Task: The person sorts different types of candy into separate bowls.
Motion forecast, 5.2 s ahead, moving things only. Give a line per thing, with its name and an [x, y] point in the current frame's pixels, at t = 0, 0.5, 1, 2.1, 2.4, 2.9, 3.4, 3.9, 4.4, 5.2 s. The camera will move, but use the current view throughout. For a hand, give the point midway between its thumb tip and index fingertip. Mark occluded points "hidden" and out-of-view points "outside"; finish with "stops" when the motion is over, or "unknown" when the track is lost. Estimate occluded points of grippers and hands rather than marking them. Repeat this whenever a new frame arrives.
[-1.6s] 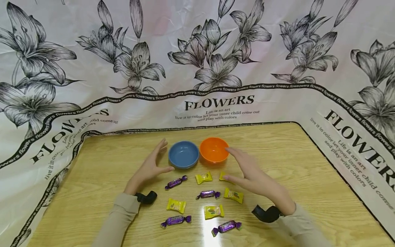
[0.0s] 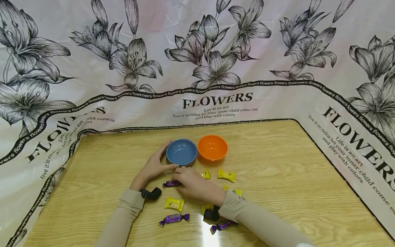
purple wrapped candy: [173, 183] [174, 185] [177, 170] [180, 150] stops
purple wrapped candy: [174, 219] [174, 219] [174, 219] [174, 219] [174, 219] [174, 219] [174, 219] [174, 219] [174, 219] [169, 210]
right hand: [179, 183] [182, 184] [184, 170] [186, 150] [186, 149] [184, 151] [178, 166] [177, 204] [180, 212] [181, 207]

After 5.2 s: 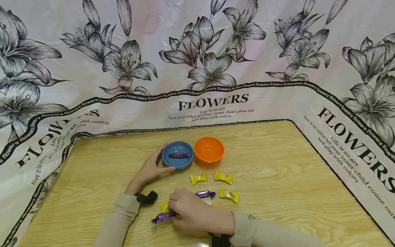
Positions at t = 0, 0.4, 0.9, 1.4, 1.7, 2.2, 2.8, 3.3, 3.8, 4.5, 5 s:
purple wrapped candy: [165, 216] [168, 192] [176, 159] [176, 157] [176, 159] stops
purple wrapped candy: [204, 194] [204, 194] [204, 194] [204, 194] [204, 194] [204, 194] [204, 194] [204, 194] [197, 195] [186, 175] [177, 147]
right hand: [177, 214] [177, 192] [182, 161] [184, 159] [186, 159] [186, 159] [199, 184] [207, 193] [207, 192] [196, 172] [188, 148]

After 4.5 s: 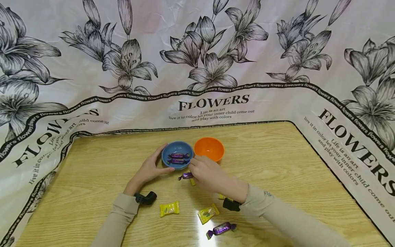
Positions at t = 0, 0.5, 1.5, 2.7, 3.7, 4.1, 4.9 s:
purple wrapped candy: [188, 176] [179, 147] [175, 156] stops
purple wrapped candy: [222, 228] [222, 228] [222, 228] [222, 228] [222, 228] [215, 230] [204, 213]
right hand: [198, 173] [189, 149] [184, 154] [208, 187] [218, 224] [218, 223] [213, 205]

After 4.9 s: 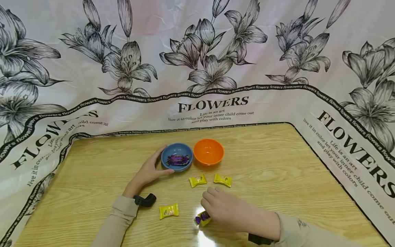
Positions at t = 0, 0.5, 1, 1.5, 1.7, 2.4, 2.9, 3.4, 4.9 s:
purple wrapped candy: [204, 216] [190, 187] [176, 161] [172, 160] [172, 160] [175, 160] [176, 160] [176, 160] hidden
yellow candy packet: [169, 211] [169, 211] [169, 211] [169, 211] [169, 211] [169, 211] [169, 211] [165, 211] [196, 171]
right hand: [213, 208] [199, 184] [187, 160] [180, 159] [180, 159] [175, 165] [173, 188] [173, 208] [203, 173]

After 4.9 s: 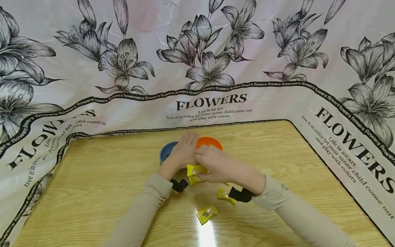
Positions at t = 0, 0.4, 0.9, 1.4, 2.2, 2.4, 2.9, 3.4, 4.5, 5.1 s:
yellow candy packet: [196, 169] [208, 153] [206, 150] [198, 152] [203, 153] stops
yellow candy packet: [196, 180] [196, 180] [196, 180] [196, 180] [196, 180] [196, 180] [196, 180] [192, 179] [196, 175] [204, 150]
right hand: [202, 171] [212, 155] [210, 152] [203, 153] [207, 150] [205, 155] [202, 174] [202, 178] [204, 172] [212, 153]

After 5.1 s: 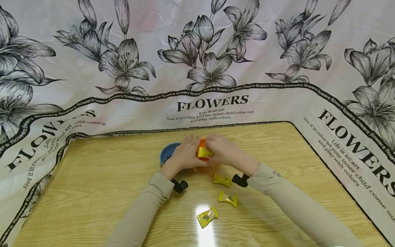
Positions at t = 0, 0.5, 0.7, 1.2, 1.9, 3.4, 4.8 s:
yellow candy packet: [204, 152] [203, 156] [202, 156] [202, 156] [209, 161] stops
yellow candy packet: [223, 180] [223, 180] [223, 180] [223, 180] [223, 180] [222, 181] [220, 158]
right hand: [213, 154] [213, 157] [213, 159] [213, 160] [222, 160] [231, 180] [223, 155]

